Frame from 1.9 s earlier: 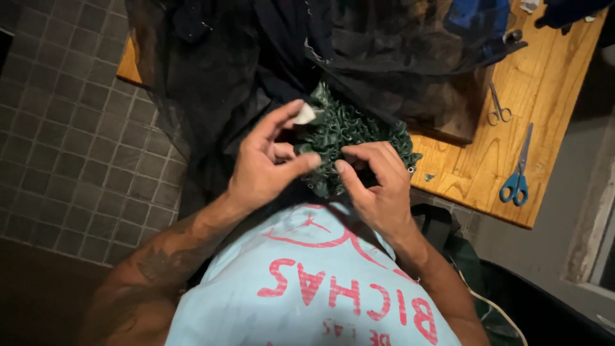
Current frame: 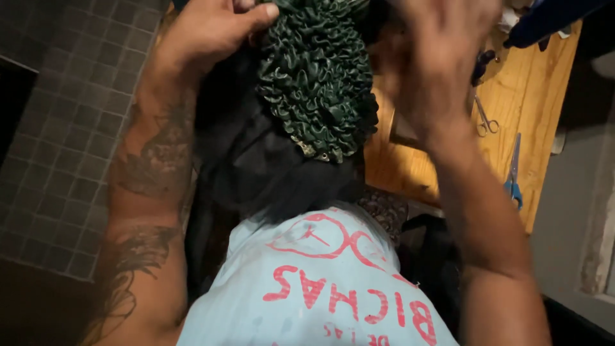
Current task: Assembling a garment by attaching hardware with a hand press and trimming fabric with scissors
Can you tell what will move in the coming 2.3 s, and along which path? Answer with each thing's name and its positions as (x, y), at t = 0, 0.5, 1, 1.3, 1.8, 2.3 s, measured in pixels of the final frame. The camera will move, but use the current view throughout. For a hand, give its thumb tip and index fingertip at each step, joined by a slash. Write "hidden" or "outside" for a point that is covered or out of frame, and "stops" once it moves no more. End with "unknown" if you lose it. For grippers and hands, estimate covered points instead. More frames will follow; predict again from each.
green ruffled fabric piece with cream lining: (317, 77) (310, 57) (363, 31) (389, 46) (394, 59) (394, 59)
black garment with eyelets and tulle: (264, 149) (287, 114) (287, 114) (287, 114) (297, 110) (291, 106)
right hand: (397, 35)/outside (357, 99)/(365, 94) (434, 19)/(434, 17) (442, 55)/(450, 61) (353, 117)/(352, 106) (335, 156)/(336, 150)

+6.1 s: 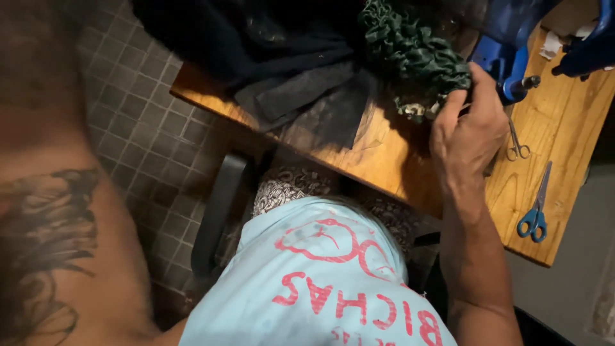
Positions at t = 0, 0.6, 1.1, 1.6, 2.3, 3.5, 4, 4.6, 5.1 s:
green ruffled fabric piece with cream lining: (415, 58) (400, 52) (415, 55) (415, 55) (415, 55) (397, 50) (428, 46) (410, 54) (410, 54)
black garment with eyelets and tulle: hidden hidden (412, 37) (319, 77) (351, 77) (335, 60) stops
right hand: (468, 92)/(473, 66) (421, 88)/(437, 60) (424, 112)/(415, 91) (359, 165)/(367, 152) (426, 145)/(443, 137) (448, 73)/(451, 76) (472, 68)/(474, 68) (411, 115)/(415, 105) (343, 137)/(343, 129)

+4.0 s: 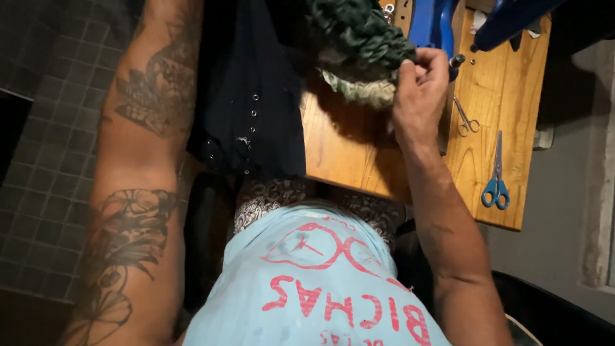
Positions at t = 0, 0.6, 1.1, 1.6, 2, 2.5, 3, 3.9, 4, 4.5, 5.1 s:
green ruffled fabric piece with cream lining: (360, 46) (345, 58) stops
black garment with eyelets and tulle: (250, 91) (250, 91) (250, 91) (224, 57) (235, 59) (236, 63) (221, 86) (215, 98) (216, 100) (226, 100) (237, 94)
right hand: (408, 59)/(410, 59) (362, 112)/(363, 102) (301, 144)/(299, 136) (297, 180)/(298, 176) (316, 182)/(312, 190) (311, 190)/(315, 203) (328, 185)/(328, 195) (386, 175)/(389, 196) (385, 174)/(385, 197) (367, 176)/(375, 203) (359, 173)/(350, 178)

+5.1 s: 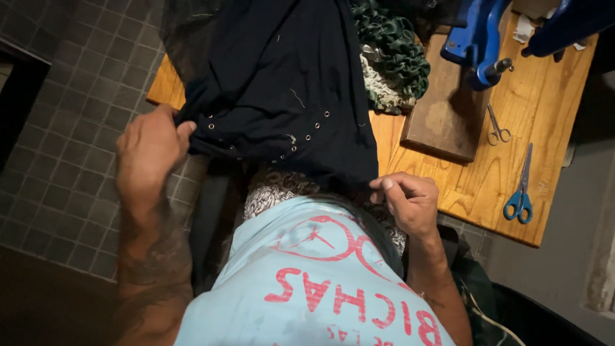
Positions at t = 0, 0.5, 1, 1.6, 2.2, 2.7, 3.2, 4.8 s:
black garment with eyelets and tulle: (279, 86) (279, 87) (282, 85) (282, 85) (280, 86) (280, 88) (272, 78) (291, 97)
left hand: (190, 125)/(172, 127) (197, 109)/(185, 109) (207, 110)/(198, 112) (241, 122)/(233, 114) (302, 152)/(293, 136) (213, 88)/(189, 73) (185, 61)/(173, 52) (324, 15)/(348, 20)
right hand: (386, 179)/(375, 183) (384, 176)/(374, 181) (384, 175)/(373, 182) (385, 175)/(373, 181) (386, 175)/(373, 180) (380, 167)/(373, 164) (361, 160)/(378, 144) (381, 190)/(388, 190)

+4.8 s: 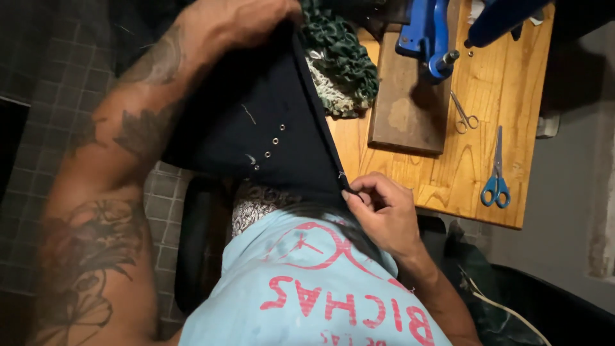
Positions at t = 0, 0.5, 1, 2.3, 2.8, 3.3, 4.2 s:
green ruffled fabric piece with cream lining: (341, 69) (341, 69) (341, 69) (341, 69) (341, 69) (341, 69) (296, 80)
black garment with eyelets and tulle: (245, 111) (240, 98) (247, 99) (269, 121) (289, 123) (290, 122) (223, 115)
right hand: (346, 192)/(352, 192) (363, 184)/(370, 179) (390, 181)/(401, 177) (457, 190)/(461, 182) (557, 228)/(558, 216) (458, 193)/(457, 188) (309, 122)/(317, 101)

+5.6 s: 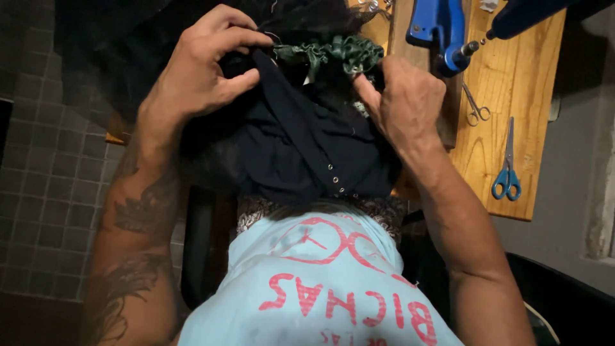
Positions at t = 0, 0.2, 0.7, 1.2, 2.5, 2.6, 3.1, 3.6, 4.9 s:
green ruffled fabric piece with cream lining: (332, 60) (337, 60) (356, 86) (361, 91) (364, 109) (364, 109) (364, 109) (386, 98) (367, 105)
black garment with eyelets and tulle: (255, 115) (257, 115) (254, 111) (249, 115) (262, 116) (260, 115) (229, 71) (237, 59) (234, 95)
left hand: (255, 66)/(270, 42) (254, 64)/(267, 48) (230, 72)/(241, 77) (239, 69)/(256, 63) (266, 90)/(268, 70) (274, 84)/(271, 70) (328, 140)/(322, 132) (320, 142)/(317, 132) (341, 127)/(341, 126)
right hand: (354, 74)/(384, 73) (365, 61)/(382, 54) (378, 113)/(373, 108) (363, 131)/(376, 111) (334, 161)/(344, 152) (332, 154)/(340, 151) (355, 144)/(353, 135) (350, 107)/(346, 95) (388, 105)/(387, 98)

